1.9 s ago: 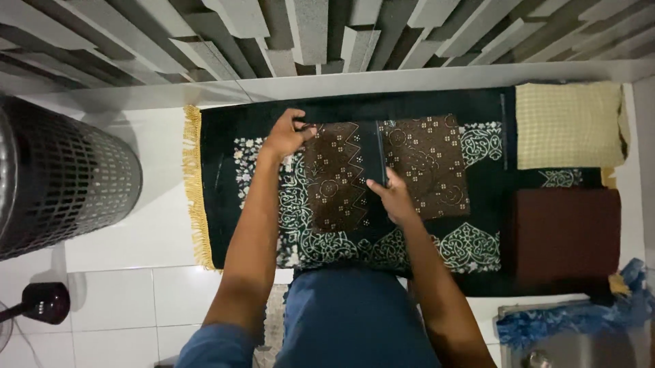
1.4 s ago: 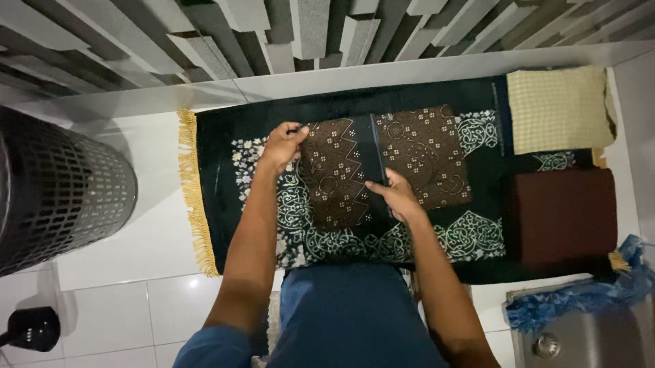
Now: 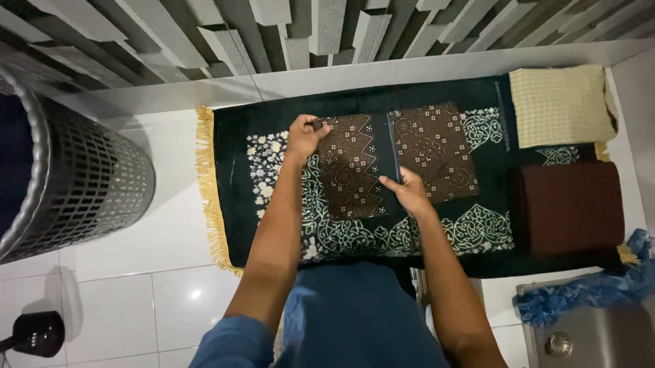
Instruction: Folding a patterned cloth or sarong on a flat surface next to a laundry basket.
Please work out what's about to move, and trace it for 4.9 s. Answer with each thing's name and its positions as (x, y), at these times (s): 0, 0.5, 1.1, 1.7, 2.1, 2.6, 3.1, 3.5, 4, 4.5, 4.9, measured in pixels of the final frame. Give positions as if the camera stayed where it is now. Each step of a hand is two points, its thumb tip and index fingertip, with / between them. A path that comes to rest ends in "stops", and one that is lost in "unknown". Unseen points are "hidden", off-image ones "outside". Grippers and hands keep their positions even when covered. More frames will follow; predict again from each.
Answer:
left hand: (328, 126)/(321, 119) (324, 134)/(310, 129) (331, 187)/(320, 175) (329, 183)/(317, 173) (338, 189)/(325, 164) (333, 169)/(312, 137) (345, 174)/(340, 144) (327, 143)/(310, 114) (330, 119)/(317, 115) (320, 121)/(314, 113) (316, 123)/(305, 118)
right hand: (380, 179)/(381, 175) (383, 180)/(384, 175) (383, 180)/(384, 175) (390, 176)/(391, 181) (365, 177)/(374, 157) (382, 177)/(396, 155) (337, 154)/(338, 131) (382, 151)/(394, 134) (384, 157)/(394, 139) stops

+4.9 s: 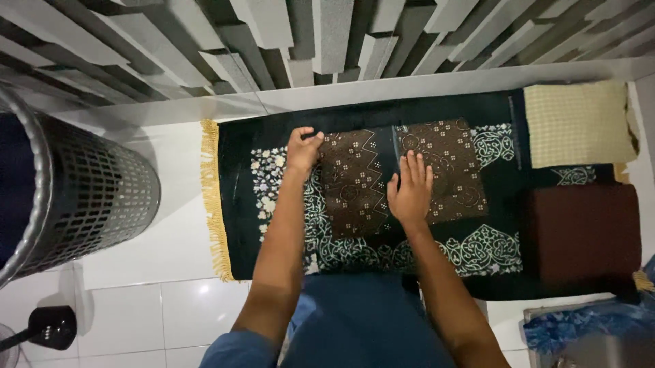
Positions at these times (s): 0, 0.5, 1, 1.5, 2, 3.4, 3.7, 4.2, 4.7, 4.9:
brown patterned batik sarong: (402, 177) (398, 180) (398, 178) (410, 176) (416, 185) (466, 162) (474, 165) (405, 175) (413, 173) (412, 168)
left hand: (324, 138)/(314, 132) (326, 148)/(327, 153) (329, 169)/(329, 176) (336, 194)/(338, 202) (354, 207)/(345, 184) (457, 225)/(442, 183) (394, 175)/(399, 159) (325, 181)/(321, 182) (331, 160)/(327, 162) (328, 151)/(325, 151)
right hand: (395, 176)/(403, 158) (394, 177)/(402, 160) (394, 192)/(405, 178) (399, 207)/(410, 191) (362, 169)/(374, 143) (475, 203)/(474, 192) (437, 216)/(445, 197) (386, 170)/(387, 163) (392, 173)/(388, 159) (391, 176)/(388, 155)

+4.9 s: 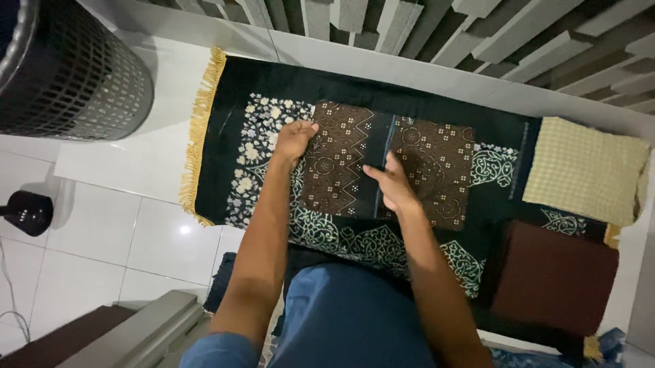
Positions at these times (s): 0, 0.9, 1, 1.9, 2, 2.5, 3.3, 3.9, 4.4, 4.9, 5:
brown patterned batik sarong: (388, 166) (382, 166) (382, 166) (383, 174) (383, 174) (383, 174) (391, 177) (353, 165) (352, 167) (353, 180) (351, 180)
left hand: (317, 125)/(315, 124) (313, 107)/(313, 115) (313, 106)/(312, 113) (332, 151)/(326, 120) (334, 149)/(327, 120) (347, 203)/(341, 173) (401, 199)/(399, 166) (338, 157)/(340, 154) (346, 160)/(343, 162) (390, 180)/(384, 172) (369, 175)/(362, 171)
right hand: (366, 167)/(370, 146) (364, 173)/(369, 152) (363, 171)/(369, 151) (338, 162)/(344, 137) (331, 164)/(339, 142) (372, 188)/(384, 168) (447, 203)/(455, 198) (320, 203)/(321, 192) (366, 181)/(376, 163) (396, 139)/(388, 133) (400, 140)/(388, 133)

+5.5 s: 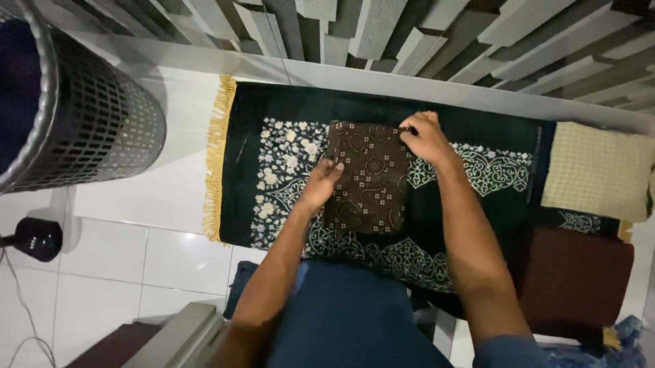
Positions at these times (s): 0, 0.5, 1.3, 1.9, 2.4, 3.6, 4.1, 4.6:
brown patterned batik sarong: (367, 176) (362, 173) (364, 173) (364, 173) (364, 173) (360, 180) (373, 186) (365, 196)
left hand: (342, 164)/(337, 169) (336, 159)/(336, 163) (357, 164)/(344, 133) (363, 189)/(352, 160) (355, 192)/(338, 163) (324, 188)/(328, 173) (325, 204)/(317, 191) (325, 174)/(321, 161)
right hand: (404, 136)/(403, 129) (378, 155)/(392, 133) (367, 168)/(382, 141) (367, 188)/(369, 167) (375, 195)/(390, 170) (404, 178)/(402, 159) (428, 170)/(432, 159) (408, 173)/(414, 163)

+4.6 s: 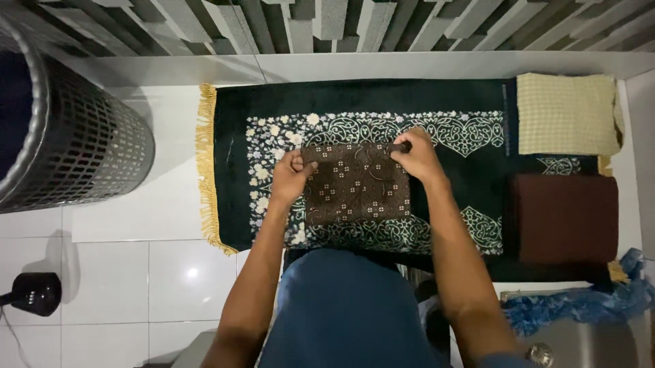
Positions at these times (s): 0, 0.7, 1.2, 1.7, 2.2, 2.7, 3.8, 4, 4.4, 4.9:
brown patterned batik sarong: (356, 183) (365, 181) (366, 182) (370, 180) (370, 181) (364, 179) (359, 173) stops
left hand: (314, 166)/(309, 154) (324, 183)/(312, 160) (326, 186)/(312, 161) (329, 193)/(316, 185) (328, 202)/(314, 194) (321, 169)/(313, 177) (341, 186)/(318, 151) (333, 180)/(311, 146) (330, 160)/(312, 131) (326, 183)/(306, 173)
right hand: (394, 154)/(398, 143) (408, 179)/(412, 181) (409, 191)/(411, 190) (412, 196)/(413, 180) (410, 196)/(418, 177) (410, 178)/(419, 160) (399, 156)/(408, 130) (412, 150)/(423, 126) (371, 165)/(383, 136) (340, 211)/(338, 177)

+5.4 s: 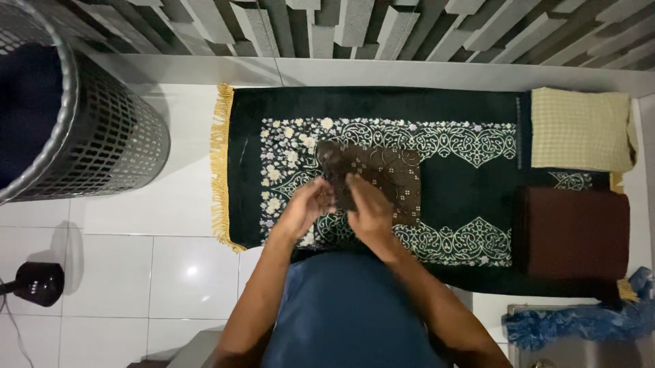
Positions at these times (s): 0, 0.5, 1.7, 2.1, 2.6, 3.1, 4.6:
brown patterned batik sarong: (366, 184) (352, 169) (346, 175) (347, 179) (347, 179) (347, 179) (352, 200)
left hand: (325, 183)/(333, 189) (311, 180)/(306, 168) (304, 164)/(286, 148) (345, 182)/(334, 152) (324, 179)/(307, 150) (341, 198)/(330, 169) (325, 178)/(352, 177)
right hand: (351, 198)/(351, 177) (406, 176)/(409, 163) (392, 152)/(400, 145) (348, 175)/(349, 151) (391, 149)/(408, 131) (371, 163)/(379, 140) (386, 177)/(406, 149)

